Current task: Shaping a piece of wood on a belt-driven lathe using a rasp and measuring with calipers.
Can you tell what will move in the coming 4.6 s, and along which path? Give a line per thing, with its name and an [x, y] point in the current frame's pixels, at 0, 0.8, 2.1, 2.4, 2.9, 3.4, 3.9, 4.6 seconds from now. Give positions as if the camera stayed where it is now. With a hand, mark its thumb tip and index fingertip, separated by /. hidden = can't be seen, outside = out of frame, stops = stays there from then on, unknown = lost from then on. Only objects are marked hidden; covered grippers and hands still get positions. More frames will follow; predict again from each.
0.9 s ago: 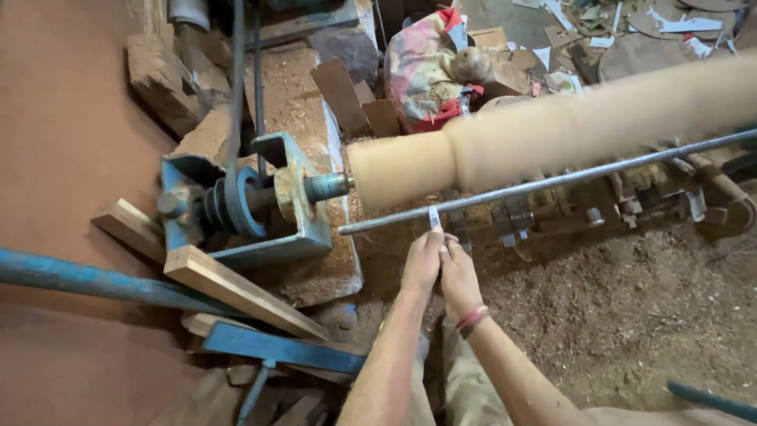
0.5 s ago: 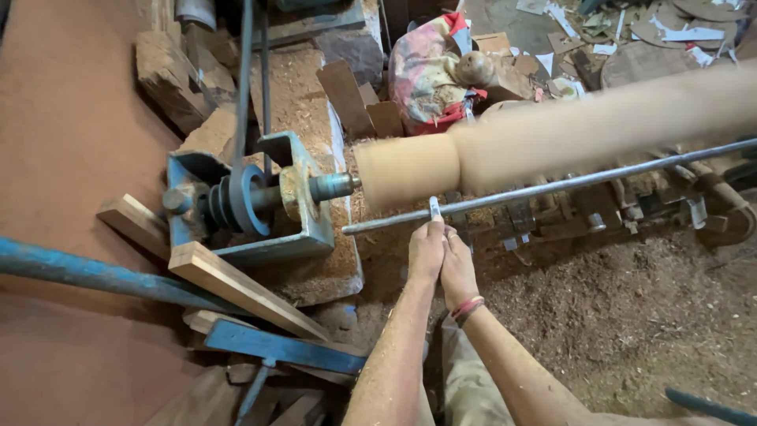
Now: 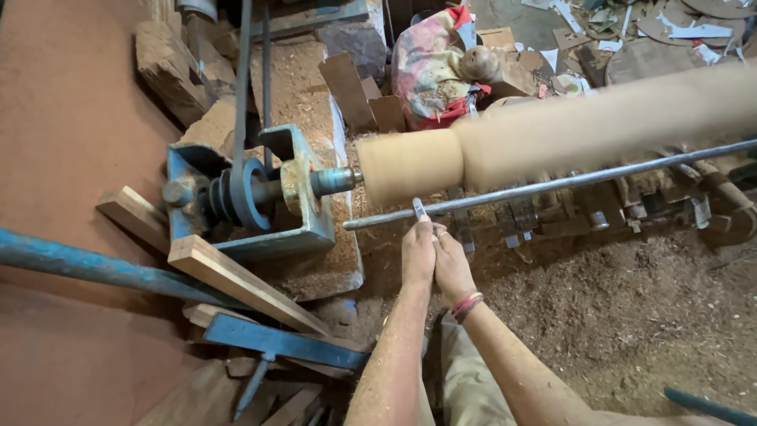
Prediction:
flat steel turning chisel: [421, 213] [433, 210] [454, 204] [454, 203] [429, 210] [420, 210] [424, 210] [436, 209]
left hand: [423, 219]/[439, 231] [434, 215]/[449, 231] [454, 208]/[465, 226] [455, 210]/[465, 229] [432, 218]/[447, 232] [427, 216]/[443, 228] [429, 216]/[444, 227] [440, 214]/[453, 227]
right hand: [430, 236]/[421, 231] [441, 234]/[431, 225] [460, 227]/[447, 219] [463, 228]/[447, 221] [439, 236]/[427, 228] [432, 231]/[420, 226] [436, 231]/[424, 225] [445, 231]/[432, 222]

